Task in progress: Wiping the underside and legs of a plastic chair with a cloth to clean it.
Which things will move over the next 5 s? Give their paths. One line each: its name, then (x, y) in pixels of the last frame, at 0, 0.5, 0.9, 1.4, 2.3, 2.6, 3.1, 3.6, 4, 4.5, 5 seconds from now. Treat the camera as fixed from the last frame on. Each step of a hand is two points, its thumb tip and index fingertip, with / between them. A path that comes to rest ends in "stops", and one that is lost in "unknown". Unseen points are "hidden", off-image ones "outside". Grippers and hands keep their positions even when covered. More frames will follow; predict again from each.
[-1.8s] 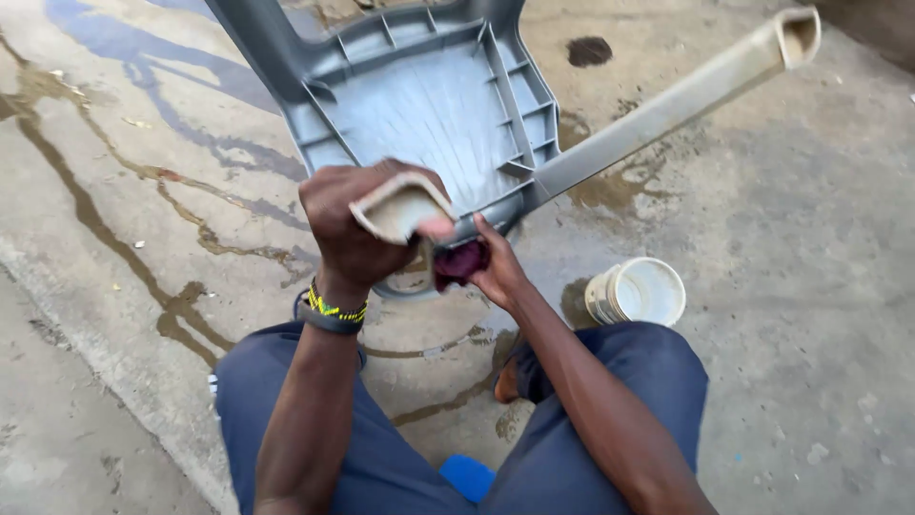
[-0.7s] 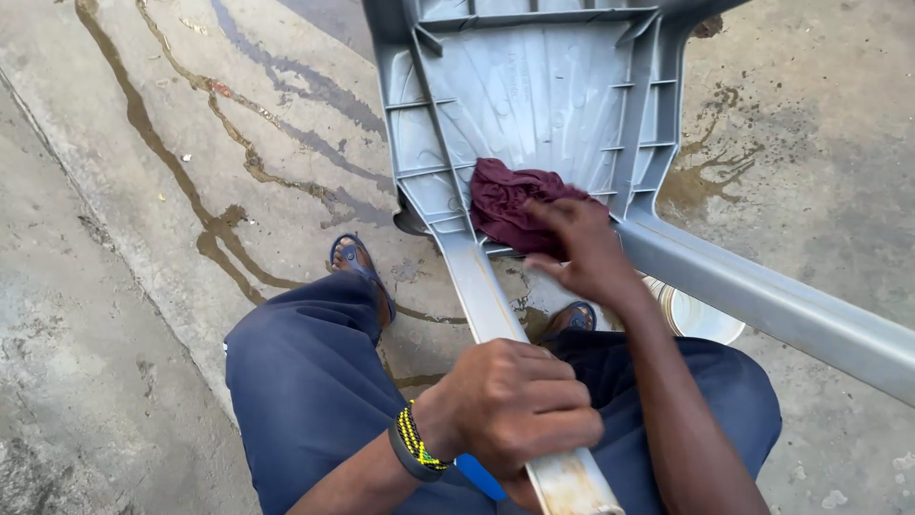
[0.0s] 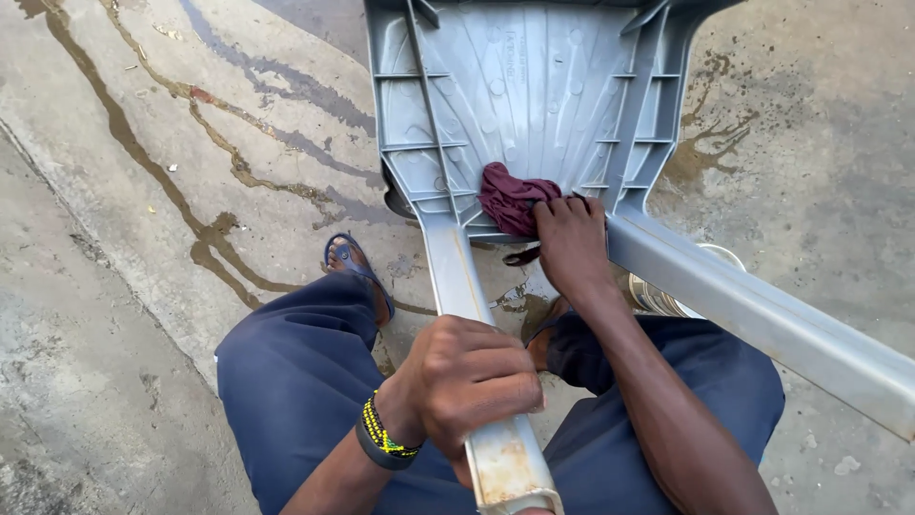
gray plastic chair: (522, 107) (538, 104) (514, 106) (504, 92) (505, 103) (537, 108) (538, 90) (492, 103) (455, 100) (476, 92) (486, 99)
maroon cloth: (515, 200) (525, 201) (626, 141) (475, 199) (503, 200) (515, 201) (510, 193) (581, 157) (519, 195) (516, 180) (520, 179)
left hand: (519, 471)/(522, 404) (538, 396)/(516, 396) (488, 472)/(513, 402) (495, 456)/(515, 388) (468, 433)/(501, 373) (529, 374)/(502, 377) (531, 405)/(518, 350) (494, 403)/(494, 342) (471, 370)/(477, 335) (471, 326)/(444, 248) (448, 196)/(417, 208)
right hand: (553, 234)/(540, 215) (589, 214)/(556, 196) (660, 142)/(667, 109) (476, 234)/(488, 208) (564, 220)/(555, 206) (555, 241)/(561, 206) (552, 223)/(559, 197) (596, 164)/(611, 127) (570, 229)/(535, 192) (559, 214)/(554, 202) (544, 232)/(555, 206)

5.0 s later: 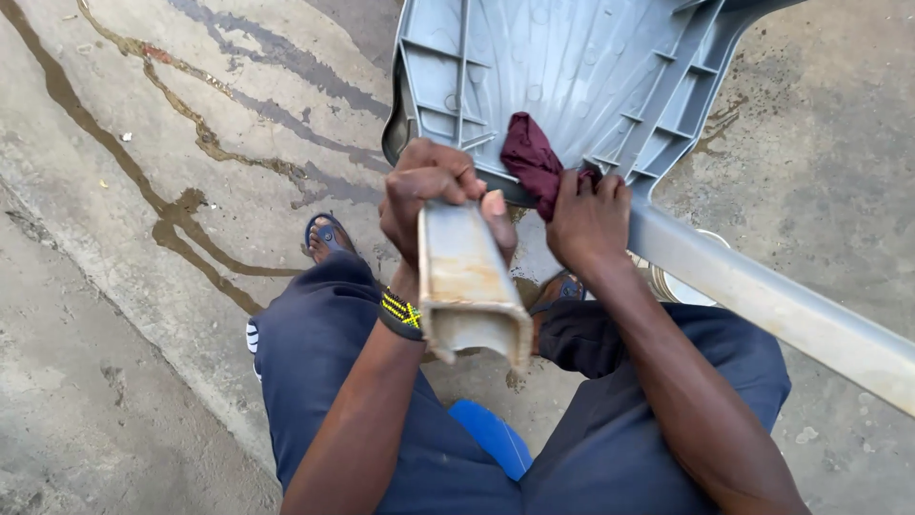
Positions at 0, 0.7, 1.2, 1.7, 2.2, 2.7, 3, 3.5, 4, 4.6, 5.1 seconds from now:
gray plastic chair: (558, 72) (565, 71) (555, 56) (586, 104) (575, 126) (566, 129) (558, 135) (553, 140) (551, 122) (600, 133) (576, 108)
maroon cloth: (533, 162) (475, 305) (645, 224) (530, 238) (525, 246) (538, 254) (508, 267) (560, 213) (528, 239) (436, 155) (465, 123)
left hand: (504, 187)/(460, 199) (405, 105)/(362, 81) (335, 126)/(244, 2) (323, 112)/(278, 69) (308, 113)/(261, 87) (308, 114)/(268, 78) (309, 113)/(271, 84) (315, 113)/(286, 110) (305, 113)/(262, 87) (304, 137)/(261, 107) (311, 128)/(260, 102)
right hand: (557, 219)/(570, 191) (501, 312)/(487, 298) (638, 240)/(627, 212) (561, 289)/(537, 200) (523, 270)/(518, 219) (553, 278)/(524, 231) (530, 278)/(526, 262) (548, 213)/(569, 166) (552, 246)/(518, 230) (455, 168)/(429, 136) (480, 154)/(465, 104)

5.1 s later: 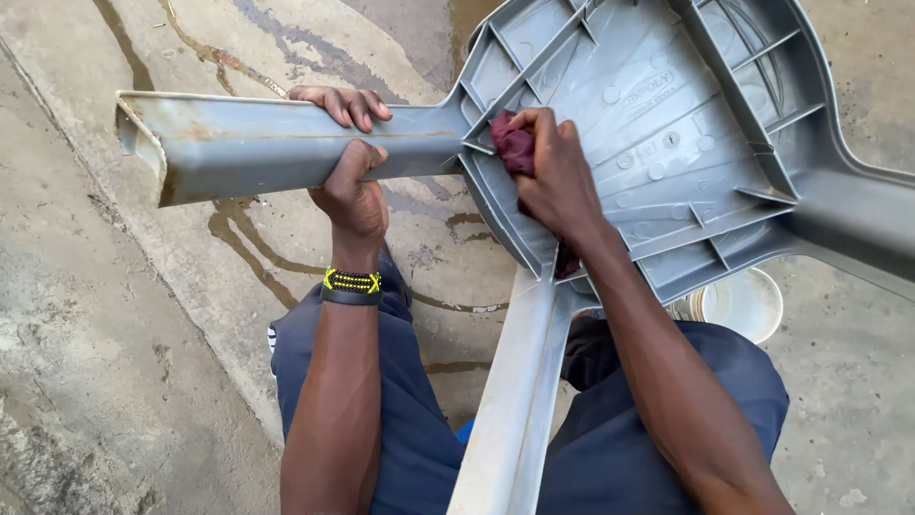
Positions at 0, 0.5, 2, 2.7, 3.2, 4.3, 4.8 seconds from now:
gray plastic chair: (629, 143) (622, 137) (607, 119) (605, 125) (607, 168) (602, 152) (599, 149)
maroon cloth: (515, 146) (482, 162) (468, 185) (571, 262) (545, 289) (569, 254) (577, 253)
left hand: (377, 147)/(337, 121) (373, 150)/(333, 129) (364, 158)/(313, 140) (357, 134)/(329, 110) (363, 131)/(329, 118) (344, 133)/(320, 162) (350, 125)/(321, 111)
right hand: (526, 175)/(516, 128) (494, 184)/(484, 152) (469, 206)/(460, 171) (591, 304)/(566, 255) (570, 302)/(539, 277) (599, 289)/(573, 265) (554, 287)/(568, 255)

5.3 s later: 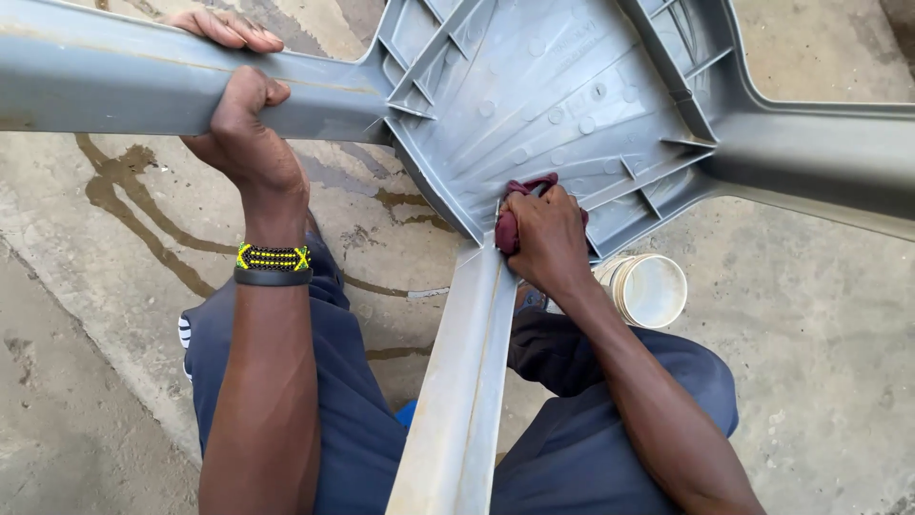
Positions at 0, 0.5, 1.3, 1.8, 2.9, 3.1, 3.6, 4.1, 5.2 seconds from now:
gray plastic chair: (550, 100) (555, 97) (559, 116) (561, 99) (544, 70) (557, 96) (570, 97) (574, 69) (570, 94)
maroon cloth: (515, 222) (581, 204) (610, 188) (507, 201) (566, 184) (583, 221) (569, 157) (541, 110) (643, 168)
left hand: (273, 77)/(227, 57) (286, 84)/(239, 59) (290, 85)/(253, 53) (293, 84)/(255, 53) (239, 77)/(179, 42) (257, 86)/(212, 30) (285, 86)/(240, 38) (307, 84)/(254, 30) (287, 44)/outside
right hand: (523, 241)/(512, 223) (579, 211)/(567, 181) (611, 136)/(618, 136) (523, 219)/(483, 193) (567, 210)/(567, 181) (563, 222)/(573, 213) (504, 219)/(493, 157) (501, 152)/(549, 64) (680, 189)/(671, 181)

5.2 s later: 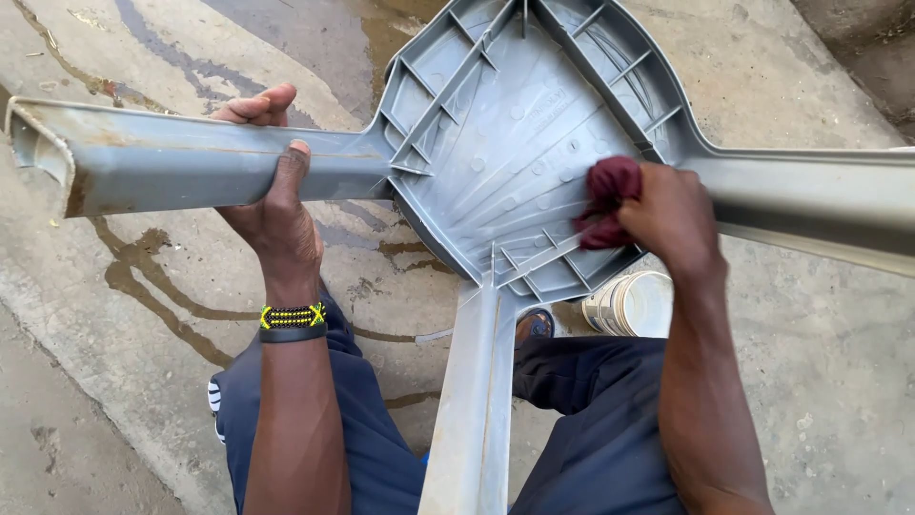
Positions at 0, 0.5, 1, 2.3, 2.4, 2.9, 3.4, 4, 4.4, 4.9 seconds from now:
gray plastic chair: (529, 150) (540, 165) (537, 171) (514, 159) (517, 164) (496, 189) (497, 200) (537, 190) (544, 159) (546, 162)
maroon cloth: (609, 197) (609, 228) (634, 235) (490, 291) (484, 297) (592, 239) (484, 322) (486, 316) (537, 242) (602, 294)
left hand: (299, 141)/(262, 108) (319, 144)/(289, 123) (312, 145)/(282, 128) (288, 147)/(250, 136) (285, 153)/(241, 139) (291, 162)/(254, 145) (289, 154)/(255, 150) (299, 159)/(260, 140) (293, 157)/(254, 133) (282, 144)/(228, 88)
right hand: (643, 212)/(635, 206) (603, 250)/(639, 240) (639, 270)/(628, 219) (514, 296)/(507, 293) (517, 303)/(506, 302) (571, 268)/(564, 213) (516, 322)/(495, 314) (511, 319)/(497, 314) (533, 266)/(523, 220) (594, 318)/(568, 278)

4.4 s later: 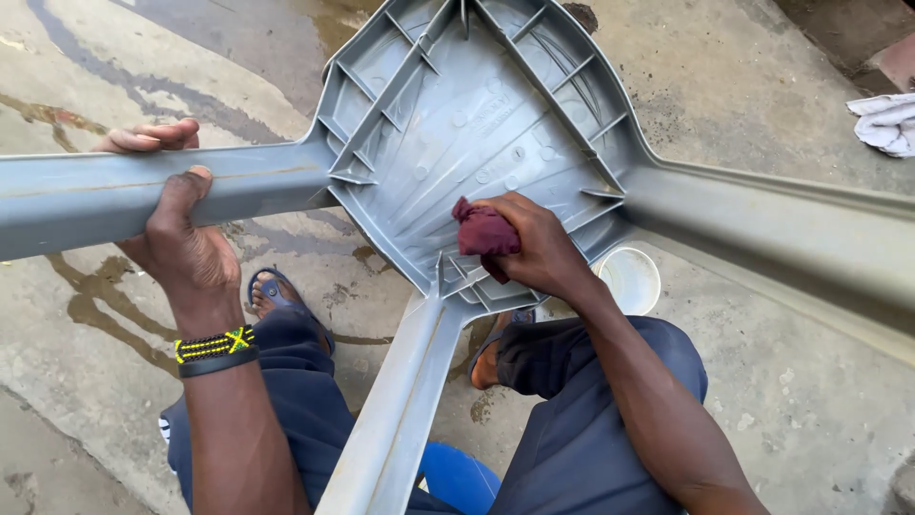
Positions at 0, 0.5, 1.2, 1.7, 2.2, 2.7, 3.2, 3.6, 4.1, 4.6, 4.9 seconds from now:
gray plastic chair: (472, 150) (476, 152) (487, 150) (481, 138) (493, 162) (431, 200) (446, 161) (414, 150) (408, 162) (379, 174) (372, 165)
maroon cloth: (486, 233) (548, 280) (781, 100) (789, 130) (499, 261) (635, 166) (610, 196) (559, 232) (395, 289) (353, 242) (346, 246)
left hand: (202, 174)/(154, 153) (192, 161)/(121, 109) (238, 106)/(183, 77) (197, 160)/(185, 122) (149, 332)/(152, 171) outside outside/(102, 250) (5, 251)/(59, 253) (65, 255)/outside (136, 248)/outside (97, 239)/outside
right hand: (485, 257)/(469, 212) (542, 305)/(514, 267) (840, 180)/(840, 110) (750, 145)/(687, 103) (463, 269)/(474, 210) (632, 149)/(616, 136) (564, 202)/(567, 187) (539, 224)/(541, 224) (401, 326)/(375, 291) (403, 285)/(346, 269) (362, 289)/(336, 218)

